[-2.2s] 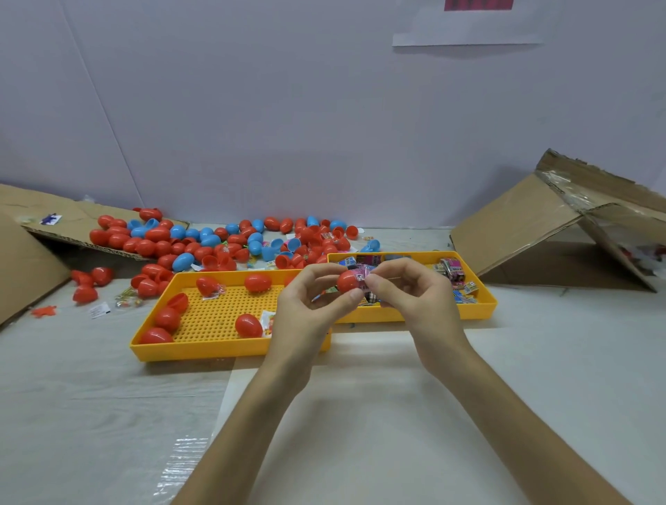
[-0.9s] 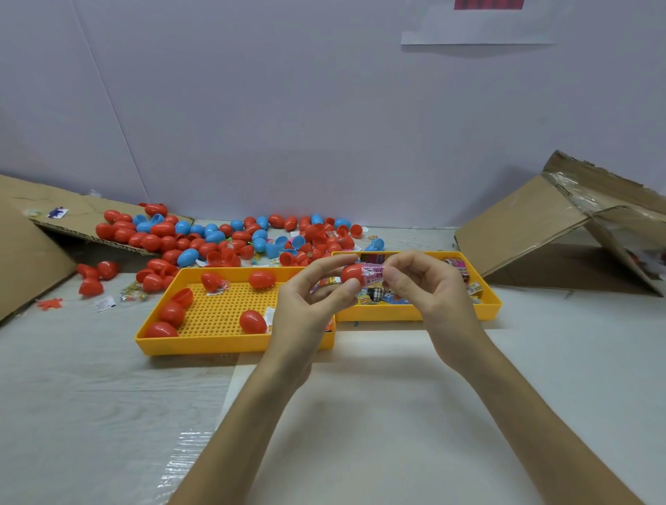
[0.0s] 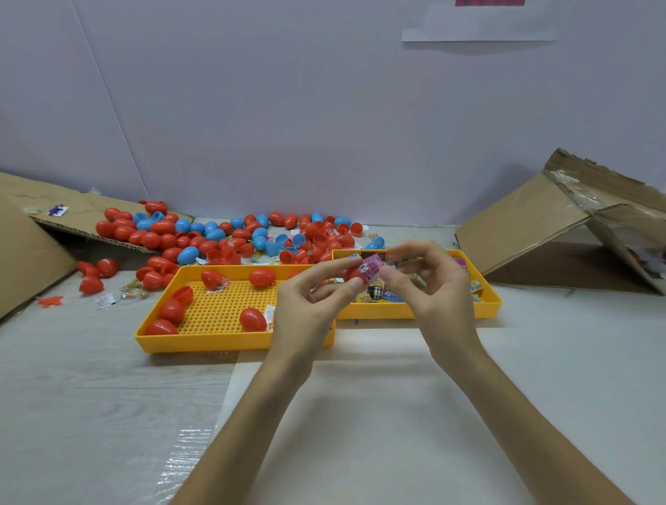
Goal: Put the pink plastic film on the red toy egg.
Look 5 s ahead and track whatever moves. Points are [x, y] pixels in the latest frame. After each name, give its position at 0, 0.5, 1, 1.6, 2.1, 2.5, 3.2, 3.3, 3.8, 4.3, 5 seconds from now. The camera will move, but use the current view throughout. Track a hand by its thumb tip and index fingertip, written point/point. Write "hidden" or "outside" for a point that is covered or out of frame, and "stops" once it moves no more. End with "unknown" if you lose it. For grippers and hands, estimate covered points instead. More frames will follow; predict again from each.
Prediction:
pink plastic film sleeve: [371, 267] [364, 258] [365, 260] [362, 261] [359, 263] [363, 263] [361, 261] [361, 261] [360, 261] [361, 264] [355, 268]
left hand: [363, 278]/[361, 255] [354, 271]/[355, 249] [357, 277]/[364, 260] [355, 273]/[365, 265] [351, 270]/[380, 269] [356, 273]/[383, 271] [355, 269]/[385, 267] [353, 269]/[391, 269] [358, 270]/[376, 266] [356, 275]/[373, 271] [350, 270]/[379, 268]
right hand: [381, 265]/[390, 255] [362, 289]/[379, 266] [371, 285]/[380, 274] [370, 286]/[375, 271] [366, 284]/[375, 260] [373, 285]/[379, 263] [371, 281]/[380, 257] [368, 282]/[379, 255] [372, 283]/[380, 258] [369, 285]/[375, 254] [367, 289]/[370, 258]

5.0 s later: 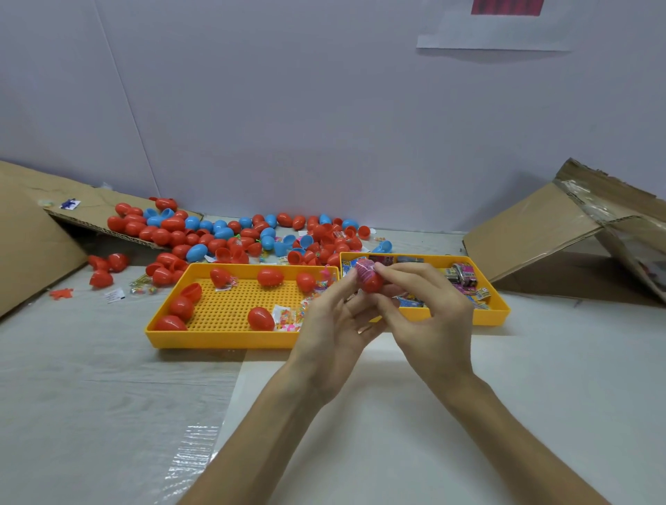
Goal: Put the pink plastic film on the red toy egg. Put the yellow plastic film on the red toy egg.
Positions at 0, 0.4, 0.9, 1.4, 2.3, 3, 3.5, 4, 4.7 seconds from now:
red toy egg: [369, 278] [365, 283] [371, 286] [380, 282] [368, 278] [369, 279] [366, 283] [424, 256] hidden
pink plastic film sleeve: [365, 271] [366, 274] [370, 277] [378, 280] [368, 277] [369, 278] [367, 286] [425, 256] hidden
left hand: [361, 273]/[390, 272] [360, 269]/[382, 281] [371, 272]/[387, 278] [394, 292]/[383, 260] [383, 286]/[370, 254] [387, 284]/[371, 254] [386, 295]/[363, 262] [369, 289]/[369, 257] [286, 303]/[282, 278]
right hand: [377, 292]/[381, 262] [382, 283]/[381, 272] [389, 279]/[388, 280] [400, 281]/[399, 280] [388, 282]/[384, 277] [400, 276]/[394, 269] [378, 282]/[380, 265] [427, 256]/[420, 248] [416, 284]/[413, 277]

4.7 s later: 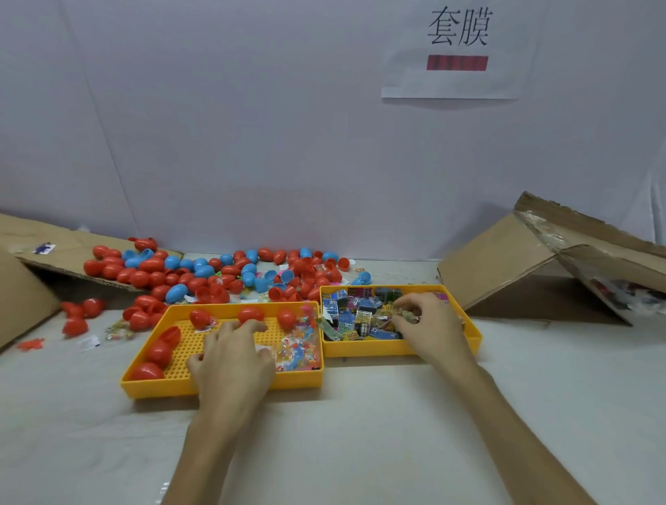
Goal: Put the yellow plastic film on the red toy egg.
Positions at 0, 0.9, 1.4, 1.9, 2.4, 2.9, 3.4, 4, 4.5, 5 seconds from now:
red toy egg: hidden [291, 320] [318, 326] [334, 320] [346, 328] [335, 329] stops
yellow plastic film sleeve: [404, 314] [395, 313] [366, 312] [367, 308] [362, 310] [348, 323] [346, 320] [346, 319] [346, 315] [340, 315]
left hand: [267, 343]/[262, 317] [287, 297]/[292, 293] [316, 308]/[322, 297] [335, 325]/[331, 301] [340, 323]/[346, 310] [333, 317]/[340, 307] [333, 316]/[337, 305] [339, 319]/[340, 300] [339, 320]/[338, 305] [336, 321]/[330, 307]
right hand: [393, 316]/[390, 309] [399, 309]/[395, 314] [375, 310]/[377, 317] [379, 303]/[374, 306] [371, 306]/[364, 308] [354, 320]/[351, 321] [353, 321]/[348, 321] [353, 320]/[346, 318] [356, 318]/[350, 314] [357, 318]/[348, 312]

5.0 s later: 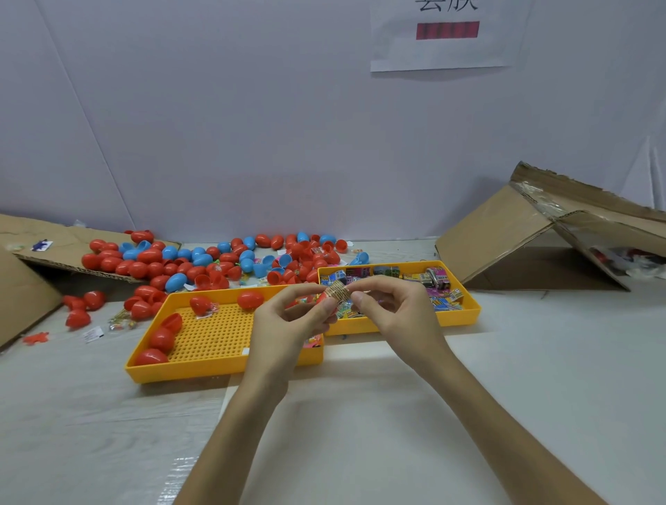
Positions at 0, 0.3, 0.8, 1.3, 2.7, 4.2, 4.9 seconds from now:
yellow plastic film sleeve: [337, 292] [333, 290] [335, 289] [329, 282] stops
left hand: [333, 297]/[327, 285] [327, 293]/[324, 286] [327, 291]/[327, 291] [323, 289]/[328, 286] [323, 285]/[342, 282] [325, 280]/[351, 278] [331, 286]/[357, 284]
right hand: [354, 294]/[345, 289] [355, 294]/[341, 285] [351, 295]/[340, 280] [326, 310]/[340, 283] [338, 301]/[342, 274] [333, 306]/[337, 274] [338, 304]/[343, 274]

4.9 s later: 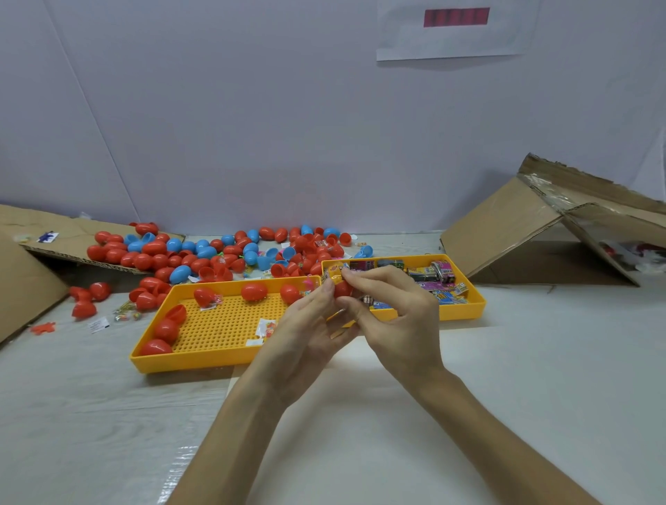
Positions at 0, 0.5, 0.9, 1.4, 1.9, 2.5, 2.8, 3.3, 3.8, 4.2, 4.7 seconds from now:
red toy egg: [340, 286] [340, 287] [341, 287] [341, 285] [343, 284] [322, 291] [319, 297] [332, 289] stops
yellow plastic film sleeve: [335, 275] [335, 276] [337, 276] [335, 276] [338, 277] [322, 299] [319, 298] [336, 289] [334, 282] stops
left hand: [335, 278]/[361, 276] [335, 275]/[359, 275] [337, 278]/[365, 280] [337, 277]/[363, 277] [346, 284]/[367, 282] [316, 273]/[334, 266] [304, 266]/[349, 275] [325, 274]/[336, 266] [321, 273]/[331, 260] [316, 273]/[327, 273] [318, 274]/[327, 267]
right hand: [342, 296]/[347, 266] [342, 300]/[349, 271] [346, 297]/[352, 274] [345, 297]/[347, 266] [352, 291]/[351, 267] [337, 299]/[338, 270] [330, 312]/[333, 271] [336, 304]/[343, 271] [341, 293]/[344, 270] [331, 299]/[338, 273] [336, 298]/[342, 268]

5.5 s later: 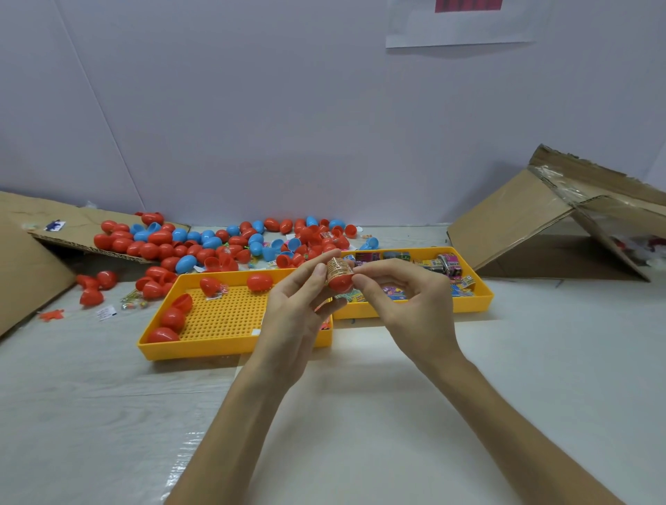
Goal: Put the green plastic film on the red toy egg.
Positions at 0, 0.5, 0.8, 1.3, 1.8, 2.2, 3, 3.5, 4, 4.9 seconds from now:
red toy egg: [339, 277] [350, 276] [351, 277] [351, 278] [349, 275] [349, 276] [461, 185] hidden hidden hidden
yellow plastic film sleeve: [338, 270] [349, 270] [350, 272] [350, 273] [351, 270] [352, 274] [462, 187] hidden hidden hidden
red toy egg: [173, 319] [173, 319] [173, 319] [173, 319] [173, 319] [173, 319] [173, 319] [173, 319] [203, 301] [260, 267]
green plastic film sleeve: hidden hidden hidden hidden hidden hidden [414, 281] [414, 281] [412, 284] [407, 268]
left hand: [325, 263]/[340, 248] [360, 283]/[352, 248] [363, 284]/[353, 249] [362, 285]/[353, 251] [348, 281]/[349, 253] [343, 277]/[352, 256] [311, 288]/[330, 283] [257, 296]/[250, 268] [210, 312]/[208, 285] [252, 256]/[267, 246]
right hand: [356, 277]/[356, 269] [369, 273]/[369, 276] [371, 272]/[371, 274] [370, 275]/[369, 276] [373, 261]/[366, 254] [362, 271]/[364, 262] [470, 195]/[455, 193] [424, 276]/[420, 267] [415, 281]/[413, 285] [421, 258]/[419, 263]

